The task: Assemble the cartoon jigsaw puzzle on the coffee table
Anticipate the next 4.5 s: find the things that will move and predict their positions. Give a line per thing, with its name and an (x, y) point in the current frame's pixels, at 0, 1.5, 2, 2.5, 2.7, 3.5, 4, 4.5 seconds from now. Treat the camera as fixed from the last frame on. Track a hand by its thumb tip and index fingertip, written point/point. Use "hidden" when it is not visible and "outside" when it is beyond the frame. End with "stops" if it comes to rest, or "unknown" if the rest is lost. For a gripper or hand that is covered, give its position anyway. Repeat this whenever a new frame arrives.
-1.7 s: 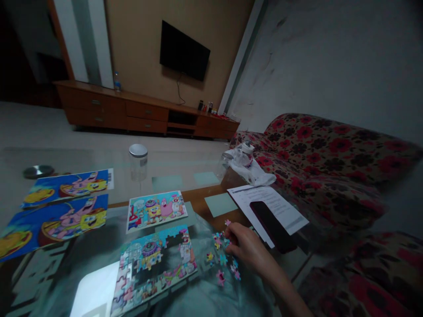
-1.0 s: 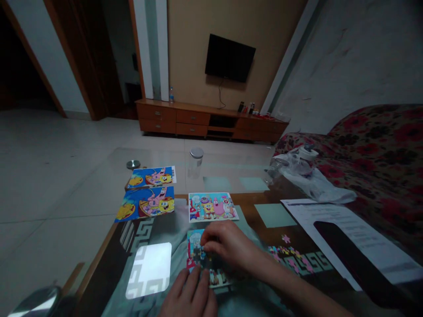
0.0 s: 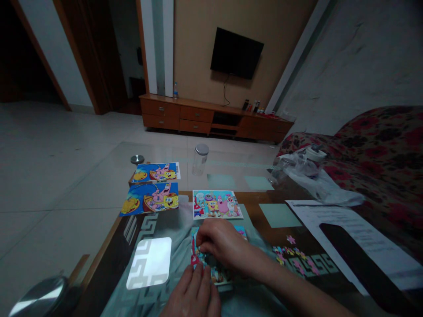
right hand: (203, 248)/(198, 249) (206, 251)/(199, 255) (202, 255)/(200, 259) (208, 243)/(199, 246) (204, 242)/(194, 244) (205, 249)/(197, 249) (210, 245)/(206, 253) (210, 258)/(206, 264)

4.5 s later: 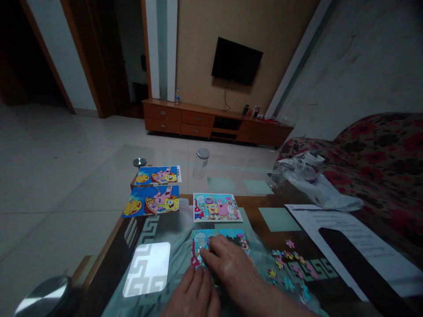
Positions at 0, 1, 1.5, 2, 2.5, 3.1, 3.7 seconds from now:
light blue jigsaw piece: (200, 255) (201, 253) (202, 250) (202, 253) (202, 254) (206, 248) hidden
left hand: (212, 295)/(216, 288) (211, 287)/(214, 274) (213, 287)/(215, 274) (196, 279)/(206, 281) (192, 280)/(207, 281) (190, 275)/(207, 271) (201, 262)/(209, 266)
right hand: (210, 260)/(206, 266) (208, 263)/(204, 259) (219, 251)/(211, 254) (212, 262)/(208, 263) (208, 265)/(206, 260) (240, 235)/(226, 232) (302, 256)/(285, 248)

